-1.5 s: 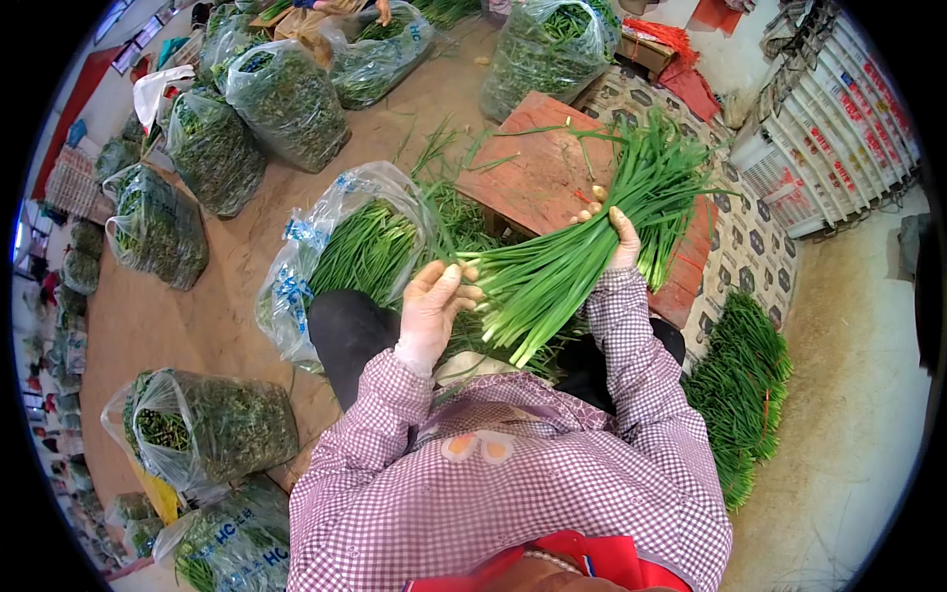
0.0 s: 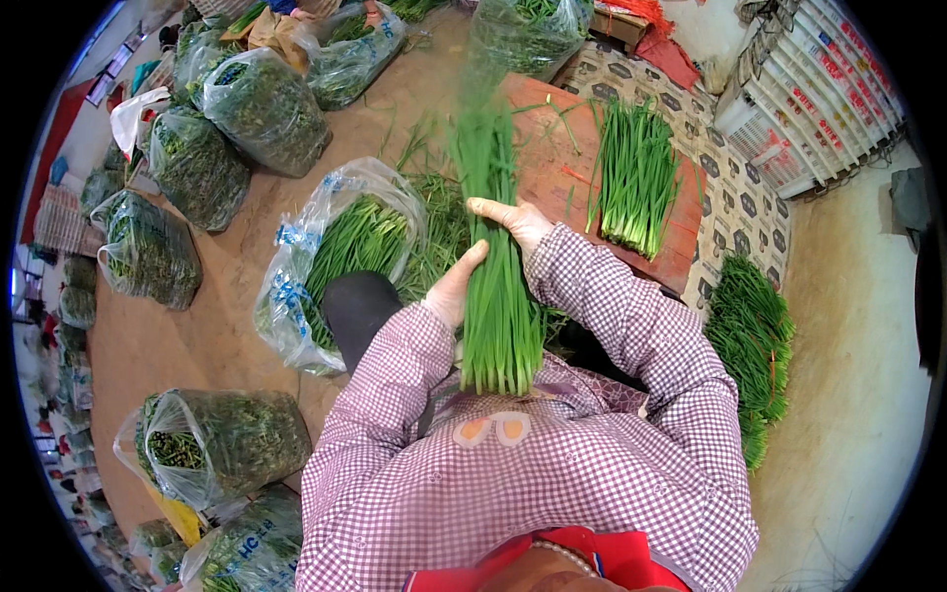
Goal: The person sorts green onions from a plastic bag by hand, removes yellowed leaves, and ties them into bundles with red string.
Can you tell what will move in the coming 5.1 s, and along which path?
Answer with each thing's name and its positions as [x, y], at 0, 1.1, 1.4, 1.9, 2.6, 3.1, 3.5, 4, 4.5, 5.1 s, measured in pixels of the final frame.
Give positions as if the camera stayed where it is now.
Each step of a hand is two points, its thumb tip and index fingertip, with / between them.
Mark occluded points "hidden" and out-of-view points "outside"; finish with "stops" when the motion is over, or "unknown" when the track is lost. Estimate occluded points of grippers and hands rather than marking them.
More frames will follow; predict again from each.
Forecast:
bunch of green onions: [494, 252] [464, 277] [453, 272] [441, 265] [462, 244] [470, 245] [473, 252] [383, 237] [343, 247] [337, 251]
left hand: [479, 240]/[509, 246] [454, 278]/[492, 263] [435, 274]/[471, 253] [437, 279]/[469, 260] [480, 282]/[504, 268] [486, 287]/[510, 273] [485, 291]/[510, 273] [370, 232]/[397, 204] [323, 234]/[342, 207] [310, 243]/[329, 212]
right hand: [472, 200]/[473, 205] [463, 253]/[481, 238] [443, 306]/[462, 229] [444, 278]/[473, 215] [428, 103]/[416, 100] [481, 74]/[442, 65] [476, 88]/[476, 80] [493, 175]/[486, 163] [483, 316]/[470, 295] [460, 311]/[450, 299]

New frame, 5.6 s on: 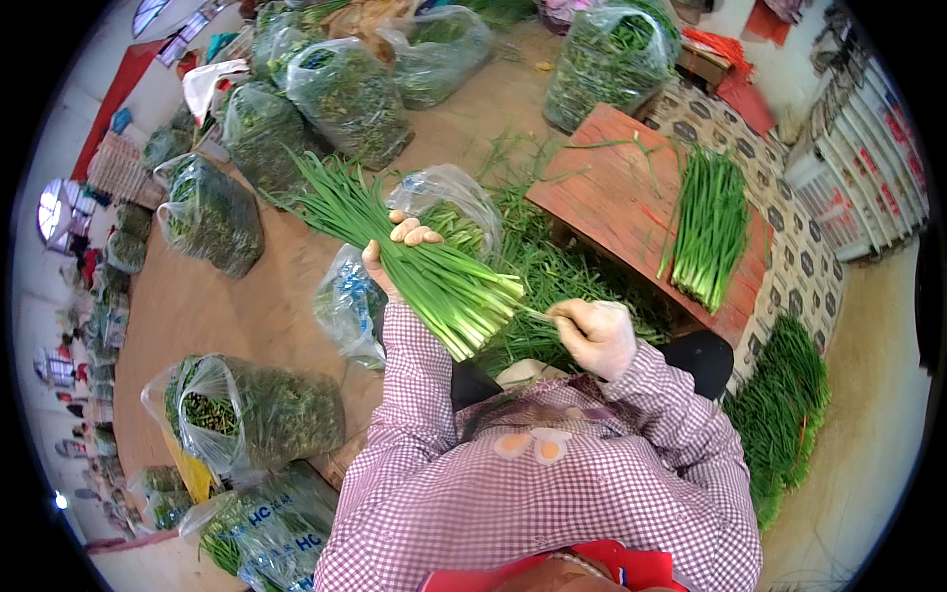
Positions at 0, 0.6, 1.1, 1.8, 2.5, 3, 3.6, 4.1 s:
bunch of green onions: [402, 255] [367, 257] [419, 256] [408, 261] [381, 287] [395, 267] [436, 242] [457, 229]
left hand: [373, 248]/[392, 217] [362, 260]/[382, 227] [442, 269]/[453, 250] [442, 285]/[442, 251] [392, 284]/[397, 264] [421, 272]/[425, 248] [478, 263]/[463, 230] [499, 258]/[483, 221]
right hand: [562, 320]/[559, 315] [572, 288]/[571, 247] [441, 307]/[440, 223] [438, 327]/[416, 251] [215, 158]/[192, 149] [442, 262]/[454, 221] [449, 299]/[443, 236] [447, 287]/[441, 234]

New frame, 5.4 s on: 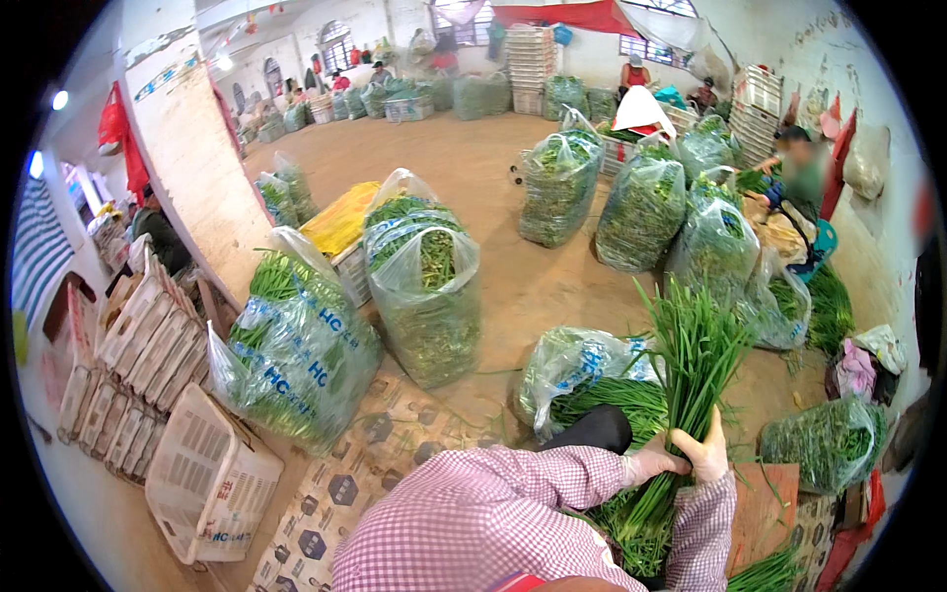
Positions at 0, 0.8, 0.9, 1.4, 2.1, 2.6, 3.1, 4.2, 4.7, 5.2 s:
bunch of green onions: [687, 422] [728, 425] [735, 424] [797, 430] [824, 481] [810, 529] [796, 500] hidden outside [742, 583]
left hand: [684, 472]/[696, 439] [683, 494]/[704, 420] [676, 497]/[703, 420] [671, 450]/[675, 450] [660, 460]/[666, 459] [696, 459]/[701, 461] [703, 484]/[706, 475] [621, 520]/[636, 513] [723, 553]/[711, 554] outside/[729, 564]
right hand: [676, 433]/[699, 399] [719, 413]/[729, 395] [727, 413]/[735, 395] [813, 414]/[804, 397] [850, 478]/[849, 455] [831, 527]/[849, 495] [827, 491]/[825, 482] unknown

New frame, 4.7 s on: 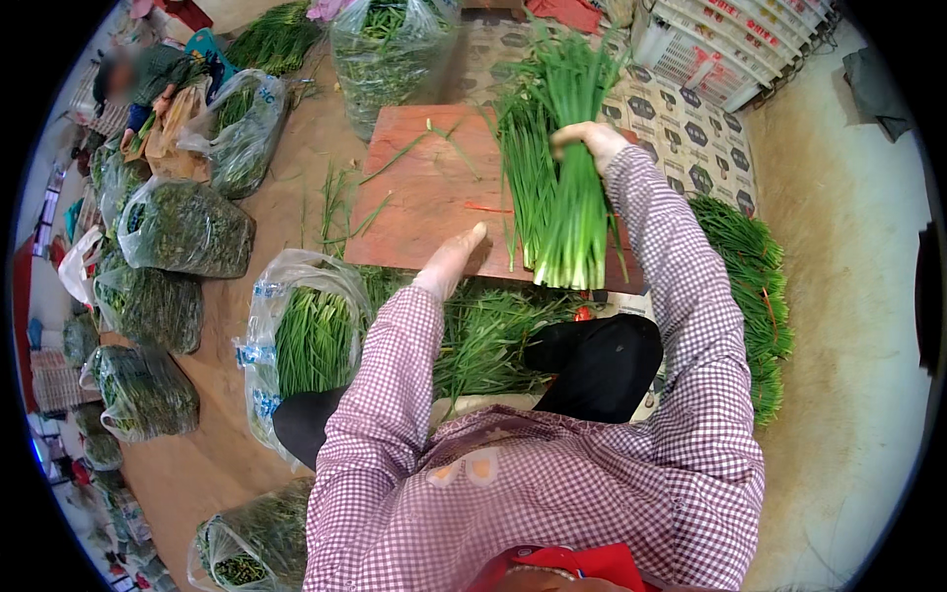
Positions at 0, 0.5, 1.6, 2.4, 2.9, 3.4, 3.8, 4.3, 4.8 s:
bunch of green onions: [574, 166] [541, 177] [539, 176] [548, 182] [549, 181] [542, 176] [531, 166] [526, 177] [531, 176]
red string: [488, 209] [488, 209] [488, 209] [599, 215] [596, 220] [561, 203] [484, 197] stops
left hand: [482, 228]/[487, 232] [566, 227]/[507, 202] [548, 231]/[512, 200] [556, 242]/[493, 201] [560, 242]/[495, 201] [556, 240]/[496, 201] [513, 202]/[518, 195] [486, 239]/[480, 223] [470, 214]/[466, 210]
right hand: [557, 136]/[556, 139] [522, 149]/[547, 151] [543, 234]/[546, 229] [600, 224]/[604, 221] [600, 224]/[588, 224] [564, 216]/[558, 213] [503, 212]/[495, 205] [497, 205]/[491, 197] [496, 207]/[492, 199]

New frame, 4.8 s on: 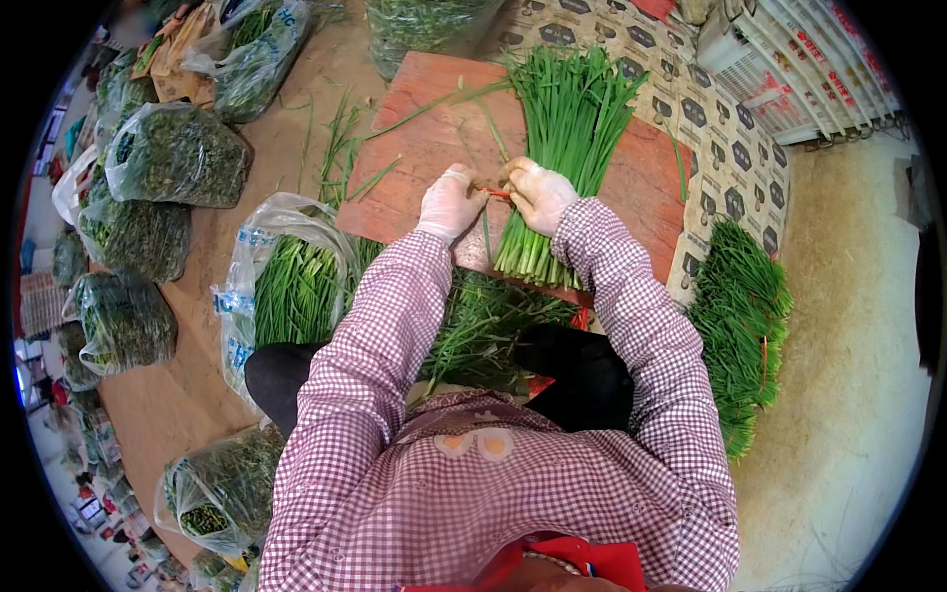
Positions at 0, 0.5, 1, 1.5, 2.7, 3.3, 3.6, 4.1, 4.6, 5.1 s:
bunch of green onions: [559, 167] [558, 166] [557, 165] [557, 167] [562, 167] [562, 168] [559, 167] [562, 165] [577, 176] [560, 194]
red string: [500, 192] [505, 191] [500, 190] [504, 192] [511, 183] [510, 177] [506, 174] [507, 169] [508, 164] [476, 198]
left hand: [480, 193]/[476, 187] [493, 198]/[498, 192] [500, 196]/[494, 190] [499, 199]/[495, 186] [504, 229]/[494, 231] [413, 262]/[410, 285] [93, 238]/[112, 185] [544, 224]/[503, 199] [495, 237]/[487, 159] [485, 246]/[477, 174]
right hand: [512, 194]/[509, 183] [514, 191]/[510, 179] [511, 194]/[505, 184] [512, 193]/[506, 186] [516, 192]/[517, 193] [516, 184]/[518, 188] [510, 182]/[512, 187] [514, 188]/[514, 192] [517, 177]/[507, 186] [486, 194]/[483, 201]

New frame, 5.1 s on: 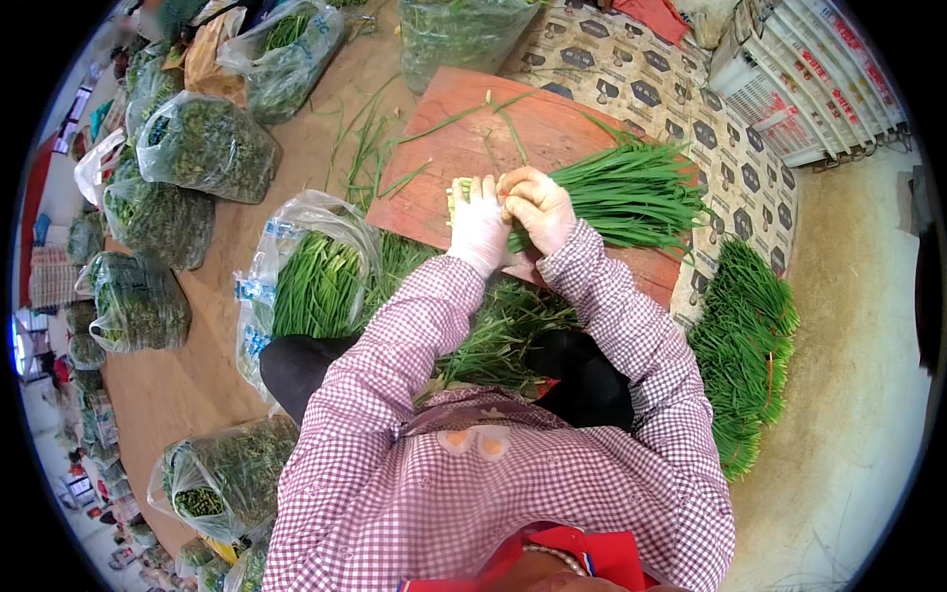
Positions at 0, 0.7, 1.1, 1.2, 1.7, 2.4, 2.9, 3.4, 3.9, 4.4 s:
bunch of green onions: [580, 201] [569, 219] [562, 223] [561, 222] [565, 230] [577, 224] [696, 291] [591, 473] [657, 535] [667, 514]
red string: [503, 200] [507, 214] [503, 214] [500, 219] [498, 233] [498, 223] [723, 267] [631, 488] [638, 574] [642, 548]
left hand: [508, 248]/[504, 180] [486, 247]/[491, 185] [496, 222]/[499, 194] [495, 220]/[497, 193] [489, 244]/[499, 192] [469, 248]/[484, 178] [553, 189]/[591, 108] [449, 181]/[458, 118] [476, 188]/[497, 127] [433, 206]/[449, 147]
right hand: [514, 195]/[510, 201] [504, 163]/[492, 159] [489, 232]/[478, 232] [482, 258]/[472, 256] [465, 294]/[467, 281] [556, 251]/[549, 201] [697, 326]/[726, 300] [610, 490]/[610, 488] [654, 561]/[649, 547] [589, 436]/[586, 435]

